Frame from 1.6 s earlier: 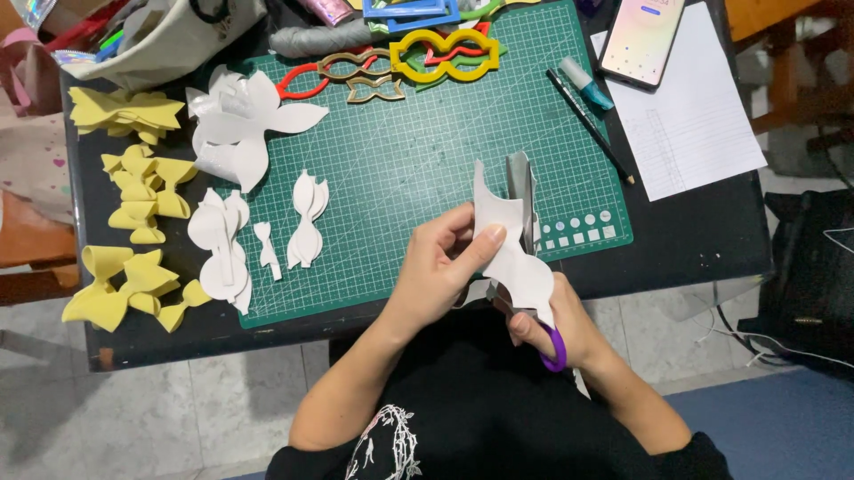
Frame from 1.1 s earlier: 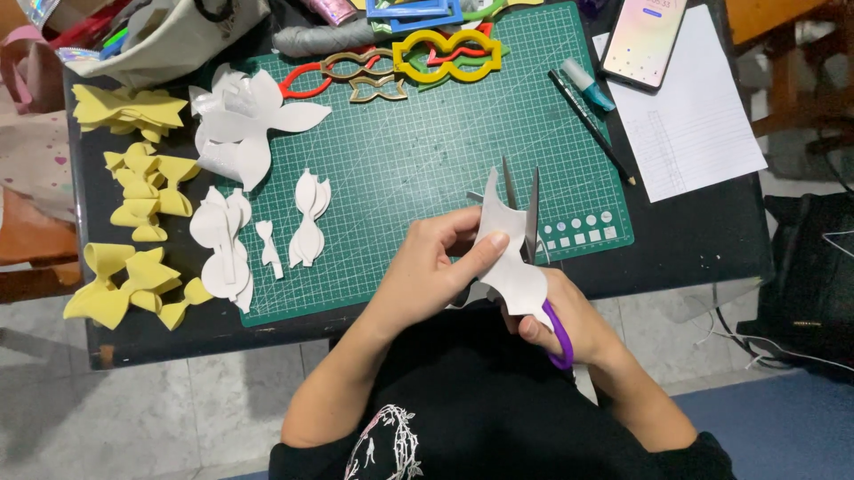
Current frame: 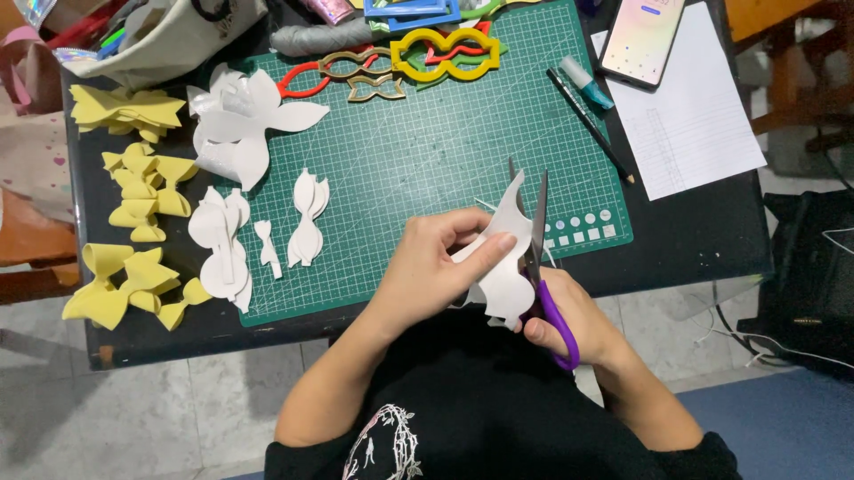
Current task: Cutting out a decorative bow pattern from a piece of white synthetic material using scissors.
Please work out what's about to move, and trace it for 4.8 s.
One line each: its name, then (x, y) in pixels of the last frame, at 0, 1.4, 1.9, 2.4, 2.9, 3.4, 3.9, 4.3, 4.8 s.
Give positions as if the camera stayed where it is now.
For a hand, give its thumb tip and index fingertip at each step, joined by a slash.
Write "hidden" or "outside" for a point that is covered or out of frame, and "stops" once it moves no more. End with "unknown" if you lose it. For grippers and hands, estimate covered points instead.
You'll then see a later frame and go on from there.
white bow pattern piece: (503, 260) (495, 261) (494, 262) (487, 266) (481, 271) (474, 270) (477, 272) (497, 275) (496, 276)
left hand: (507, 238)/(509, 245) (512, 245)/(518, 243) (509, 246)/(516, 247) (503, 242)/(511, 240) (499, 250)/(506, 250) (493, 252)/(499, 252) (494, 240)/(499, 241) (501, 243)/(507, 248) (502, 241)/(508, 247)
right hand: (517, 325)/(517, 315) (514, 338)/(522, 321) (522, 341)/(538, 324) (513, 341)/(536, 325) (516, 348)/(534, 321) (514, 344)/(543, 323) (511, 338)/(535, 319) (493, 325)/(505, 318) (491, 314)/(499, 324)

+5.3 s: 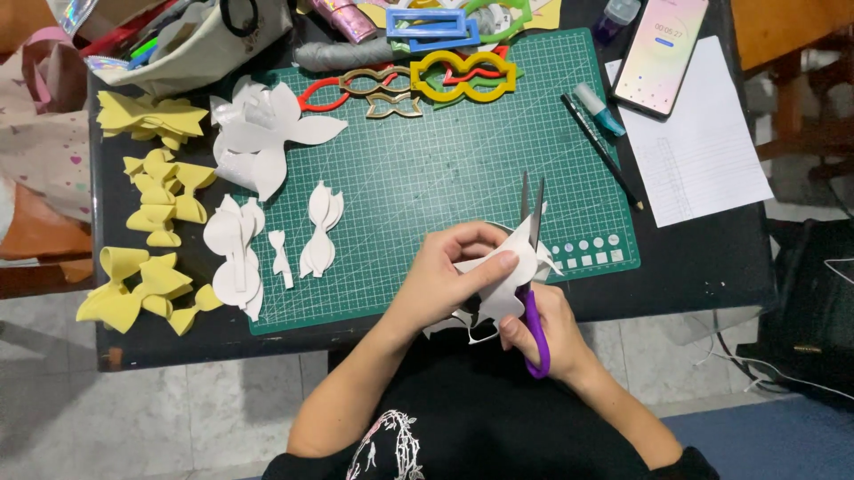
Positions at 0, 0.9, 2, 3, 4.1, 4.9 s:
purple-handled scissors: (528, 277) (539, 277) (572, 232) (569, 245) (520, 297) (522, 294)
white bow pattern piece: (504, 275) (470, 268) (486, 232) (462, 208) (488, 209) (493, 208)
large jagged white offcut: hidden (523, 258) (518, 259) (584, 224) stops
left hand: (517, 258)/(517, 250) (482, 258)/(485, 250) (486, 214)/(474, 183) (475, 234)/(474, 227) (492, 256)/(488, 255) (490, 258)/(485, 259)
right hand: (498, 320)/(511, 344) (524, 340)/(553, 321) (513, 264)/(546, 270) (523, 292)/(544, 285) (498, 362)/(511, 328) (500, 353)/(524, 334)

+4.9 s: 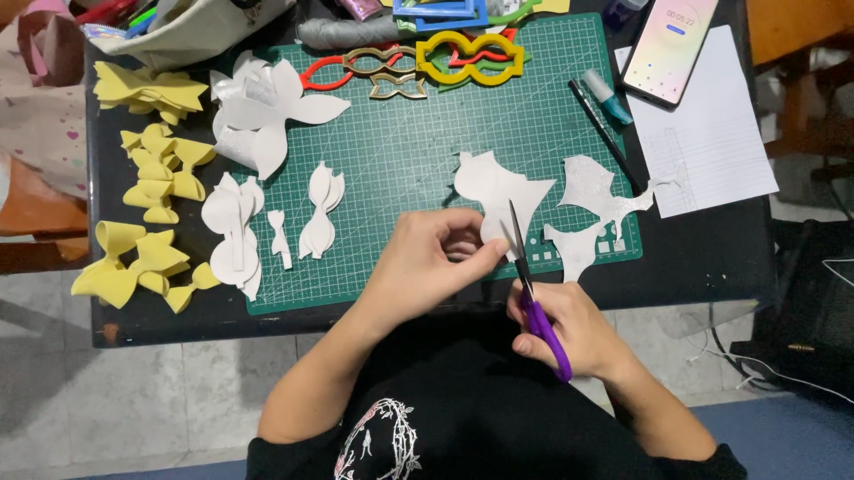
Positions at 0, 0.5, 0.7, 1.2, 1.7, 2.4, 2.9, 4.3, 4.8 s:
white bow pattern piece: (499, 199) (496, 208) (493, 213) (482, 217) (479, 215) (486, 216) (489, 215) (501, 216) (511, 221)
left hand: (495, 249)/(490, 250) (504, 243)/(490, 255) (502, 247)/(479, 267) (504, 245)/(481, 280) (499, 244)/(473, 272) (504, 251)/(461, 207) (498, 250)/(461, 190) (505, 255)/(478, 171) (511, 256)/(495, 171)
right hand: (502, 345)/(527, 328) (498, 356)/(509, 325) (494, 349)/(498, 330) (494, 338)/(486, 323) (494, 343)/(498, 330) (498, 341)/(496, 318) (501, 337)/(510, 326) (513, 347)/(530, 334) (516, 352)/(526, 328)

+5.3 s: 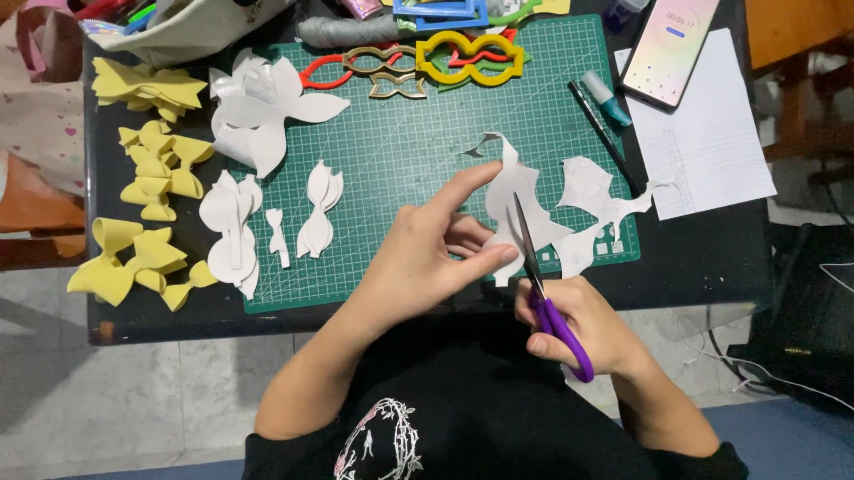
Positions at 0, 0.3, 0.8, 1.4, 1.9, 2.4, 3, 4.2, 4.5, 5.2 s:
white bow pattern piece: (512, 221) (515, 225) (517, 220) (521, 226) (522, 234) (522, 235) (525, 239) (516, 244) stops
left hand: (505, 256)/(503, 169) (503, 257)/(506, 176) (506, 252)/(509, 177) (507, 257)/(514, 182) (507, 262)/(518, 184) (506, 260)/(522, 188) (508, 264)/(533, 189) (503, 257)/(496, 209) (507, 250)/(506, 242) (513, 252)/(505, 251)
right hand: (516, 346)/(538, 328) (519, 349)/(544, 334) (511, 343)/(536, 330) (515, 349)/(528, 326) (515, 349)/(537, 329) (523, 349)/(551, 331) (524, 348)/(553, 327) (498, 336)/(517, 332) (495, 339)/(509, 330) (497, 331)/(513, 329)

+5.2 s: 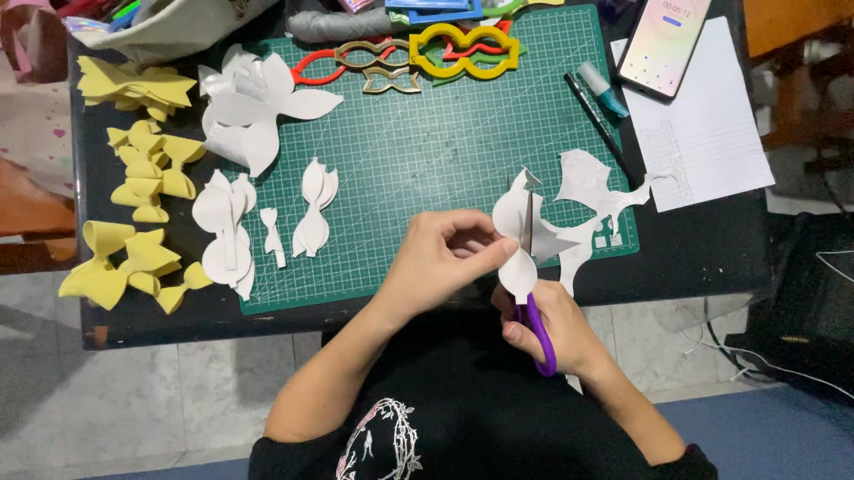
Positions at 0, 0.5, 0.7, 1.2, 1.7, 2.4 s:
left hand: (513, 247)/(505, 246) (512, 245)/(506, 243) (512, 247)/(506, 245) (519, 252)/(512, 249) (523, 226)/(507, 194) (520, 231)/(510, 239)
right hand: (498, 326)/(513, 323) (492, 326)/(518, 329) (495, 324)/(513, 320) (499, 323)/(522, 320) (500, 335)/(511, 320) (520, 320)/(497, 308)

